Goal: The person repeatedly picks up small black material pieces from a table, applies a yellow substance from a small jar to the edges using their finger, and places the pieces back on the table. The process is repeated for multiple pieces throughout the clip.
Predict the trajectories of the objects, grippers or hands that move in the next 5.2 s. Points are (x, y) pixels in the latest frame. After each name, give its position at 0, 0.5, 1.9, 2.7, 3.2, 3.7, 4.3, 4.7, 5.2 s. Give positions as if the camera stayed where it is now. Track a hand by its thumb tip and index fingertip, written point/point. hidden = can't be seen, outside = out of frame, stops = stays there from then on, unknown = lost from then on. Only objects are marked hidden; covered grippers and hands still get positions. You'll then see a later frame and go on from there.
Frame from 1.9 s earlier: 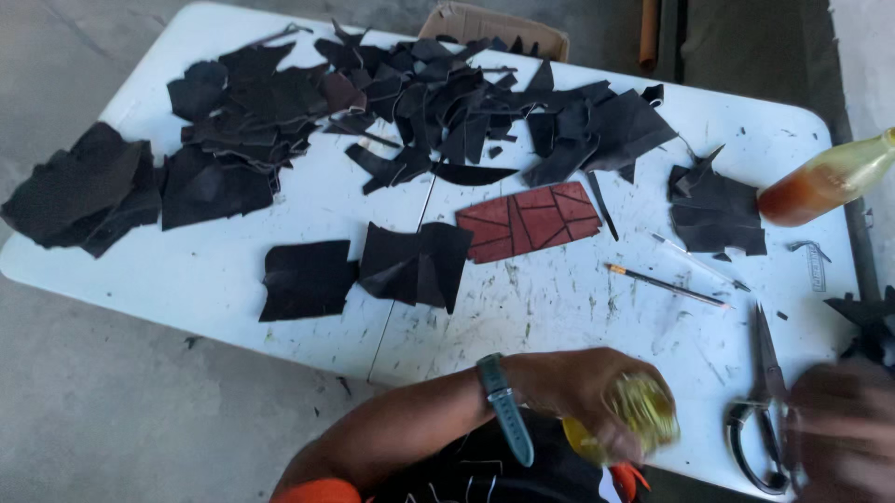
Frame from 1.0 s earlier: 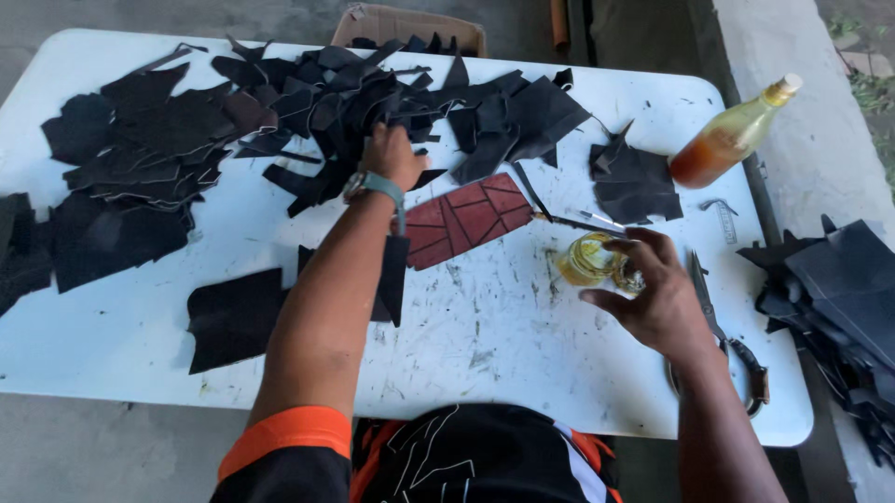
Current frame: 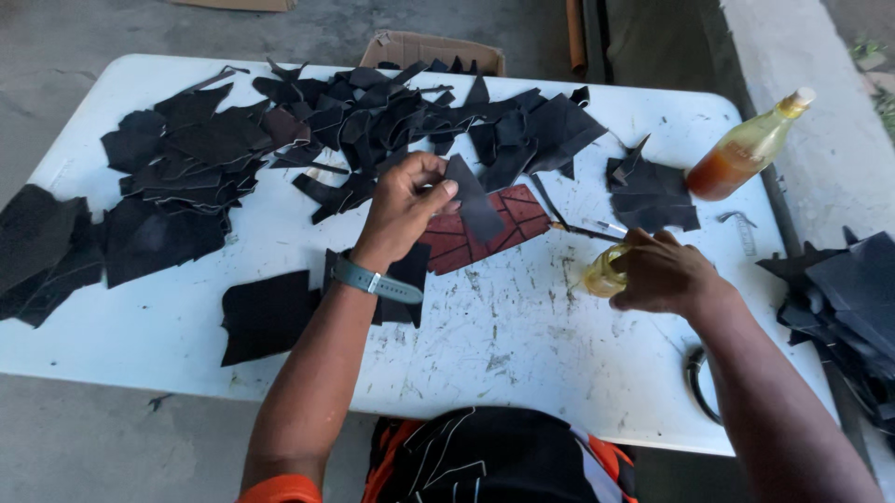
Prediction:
angular black leather piece: (473, 198) (588, 278) (618, 281) (736, 309) (706, 289) (713, 297) (716, 294) (644, 275) (559, 277)
left hand: (453, 188)/(452, 172) (540, 273)/(551, 232) (532, 306)/(547, 255) (570, 323)/(600, 265) (572, 302)/(596, 241) (576, 310)/(601, 248) (575, 312)/(598, 246) (558, 293)/(558, 237) (532, 286)/(522, 253)
right hand: (620, 307)/(620, 278) (681, 354)/(672, 282) (637, 307)/(614, 283) (644, 368)/(647, 287) (625, 372)/(606, 324) (626, 363)/(606, 322) (631, 353)/(629, 304) (634, 388)/(622, 361) (625, 347)/(630, 300)

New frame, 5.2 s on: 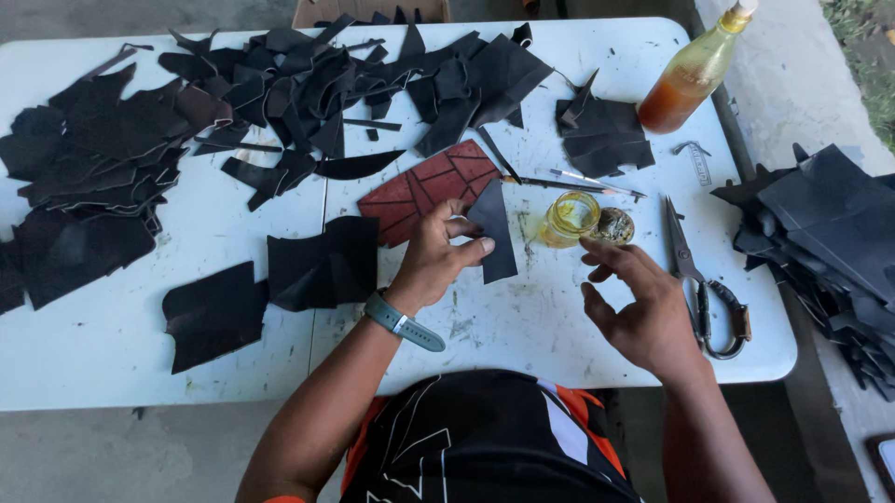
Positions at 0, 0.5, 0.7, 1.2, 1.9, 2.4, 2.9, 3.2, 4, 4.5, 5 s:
angular black leather piece: (494, 231) (499, 271) (477, 287) (507, 305) stops
curved black leather piece: (358, 166) (358, 166) (358, 166) (381, 162) (462, 191) (522, 286) (515, 296) (507, 284) (486, 265) (527, 294) (524, 273)
left hand: (489, 245)/(477, 213) (492, 258)/(500, 250) (472, 280)/(491, 286) (365, 177)/(366, 161) (453, 205)/(459, 172) (522, 262)/(542, 220) (518, 263)/(538, 227) (511, 253)/(529, 215) (481, 248)/(493, 216) (528, 264)/(548, 230) (521, 247)/(538, 213)
right hand: (585, 294)/(584, 246) (589, 295)/(588, 248) (590, 289)/(587, 246) (592, 269)/(571, 228) (627, 294)/(617, 227) (594, 313)/(586, 232) (586, 304)/(582, 223) (563, 320)/(550, 266) (616, 277)/(587, 235) (610, 297)/(604, 211) (574, 329)/(549, 287)

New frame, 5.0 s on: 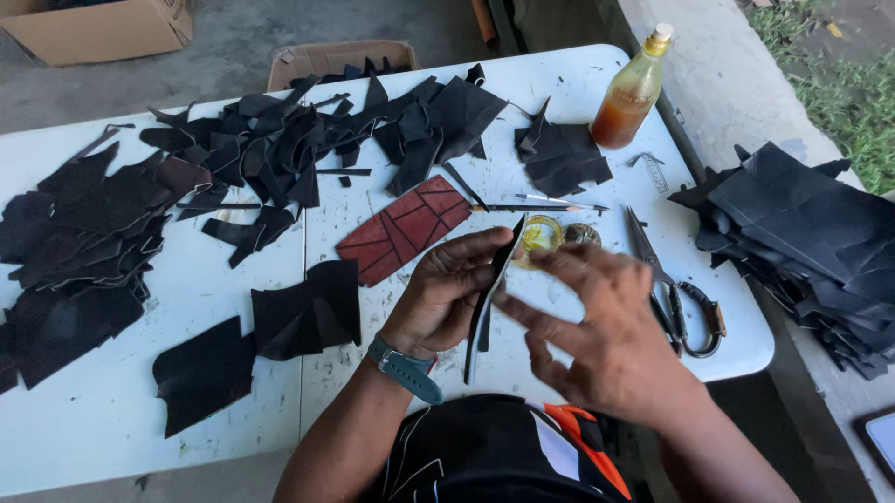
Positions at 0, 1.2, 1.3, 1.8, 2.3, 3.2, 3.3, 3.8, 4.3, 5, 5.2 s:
curved black leather piece: (488, 296) (509, 265) (504, 264) (487, 244) (470, 239) (480, 229) (491, 228) (483, 228) (485, 236) (481, 269) (484, 283)
left hand: (486, 270)/(499, 237) (495, 286)/(509, 231) (493, 285)/(506, 229) (474, 266)/(480, 227) (459, 285)/(468, 233) (466, 277)/(473, 223) (478, 279)/(486, 222) (473, 275)/(482, 220) (466, 269)/(476, 228) (473, 278)/(479, 257) (478, 288)/(484, 253)
right hand: (542, 346)/(509, 308) (561, 352)/(535, 275) (556, 352)/(524, 285) (559, 334)/(532, 300) (559, 273)/(558, 255) (563, 332)/(531, 269) (552, 353)/(519, 286) (535, 369)/(490, 346) (518, 370)/(482, 337) (547, 301)/(502, 270) (549, 304)/(507, 272)

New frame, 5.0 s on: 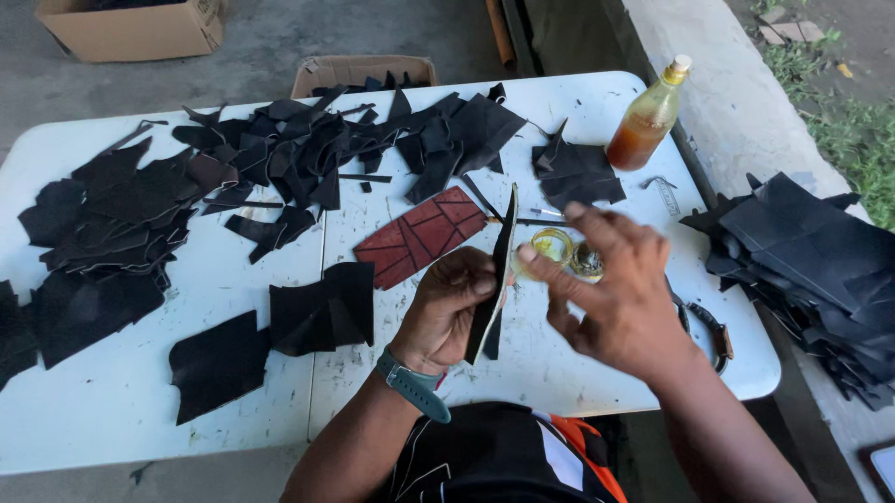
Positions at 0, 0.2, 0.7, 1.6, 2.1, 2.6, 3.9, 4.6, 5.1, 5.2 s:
curved black leather piece: (495, 274) (497, 287) (497, 325) (495, 283) (487, 274) (485, 305) (476, 313) stops
left hand: (487, 281)/(493, 261) (491, 291)/(499, 258) (496, 318)/(511, 263) (491, 280)/(502, 237) (479, 287)/(486, 218) (468, 304)/(473, 302) (334, 194)/(327, 193) (377, 222)/(366, 216) stops
right hand: (558, 306)/(518, 272) (560, 309)/(523, 275) (571, 301)/(546, 249) (546, 329)/(514, 288) (539, 380)/(509, 349) (612, 330)/(610, 289) (570, 284)/(560, 250) (560, 291)/(543, 265) (573, 290)/(546, 251) (579, 296)/(556, 258)

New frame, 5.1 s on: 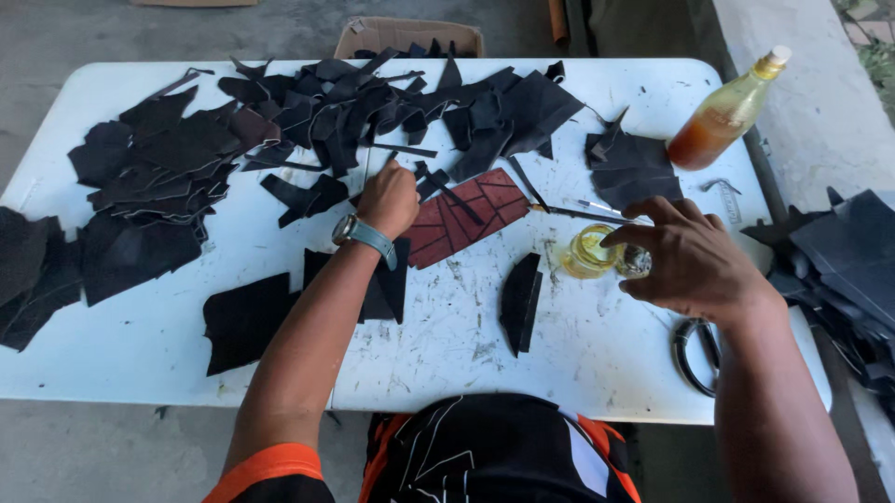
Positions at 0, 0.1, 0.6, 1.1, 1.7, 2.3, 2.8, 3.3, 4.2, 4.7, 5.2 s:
long black leather strip: (369, 151) (373, 150) (373, 142) (484, 229) (551, 242) (569, 282) (553, 311) (531, 304) (550, 303) (556, 300) (546, 288)
tapered black leather scrap: (431, 183) (435, 183) (416, 186) (385, 190) stops
left hand: (417, 194)/(409, 194) (420, 192)/(412, 191) (405, 177)/(397, 170) (487, 227)/(493, 193) (544, 248)/(513, 192) (565, 274)/(577, 251) (554, 283)/(572, 239) (531, 277)/(545, 238) (545, 290)/(563, 245) (552, 286)/(570, 241) (540, 277)/(555, 242)
right hand: (627, 292)/(601, 246) (634, 299)/(613, 256) (641, 275)/(641, 228) (656, 322)/(647, 262) (583, 294)/(632, 217) (677, 310)/(653, 249) (610, 333)/(600, 264) (599, 327)/(599, 273) (645, 359)/(632, 283) (608, 350)/(589, 291) (597, 362)/(580, 315)

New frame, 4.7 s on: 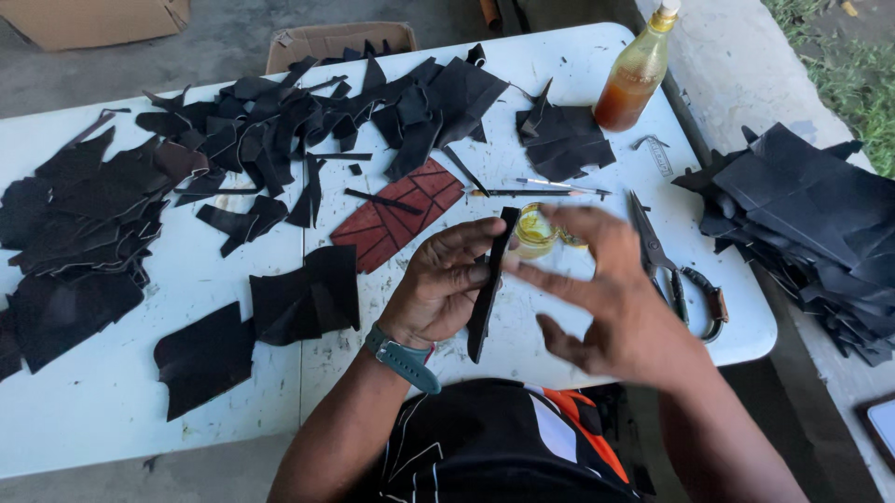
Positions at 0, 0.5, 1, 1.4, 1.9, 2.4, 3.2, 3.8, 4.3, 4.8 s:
long black leather strip: (491, 285) (481, 275) (456, 262) (458, 252) (496, 243) (476, 224) (488, 245) (498, 291) (493, 294) (490, 274)
left hand: (485, 273)/(496, 226) (473, 266)/(483, 228) (448, 265)/(448, 229) (448, 271)/(446, 232) (485, 277)/(490, 225) (474, 272)/(471, 203) (477, 281)/(483, 222) (482, 327)/(501, 242) (474, 335)/(502, 239) (477, 309)/(500, 218)
right hand: (543, 327)/(509, 273) (531, 340)/(498, 298) (568, 273)/(540, 229) (584, 258)/(552, 246) (562, 338)/(521, 258) (545, 347)/(505, 312) (544, 342)/(504, 317) (565, 284)/(527, 243) (558, 306)/(532, 252) (543, 347)/(503, 322)

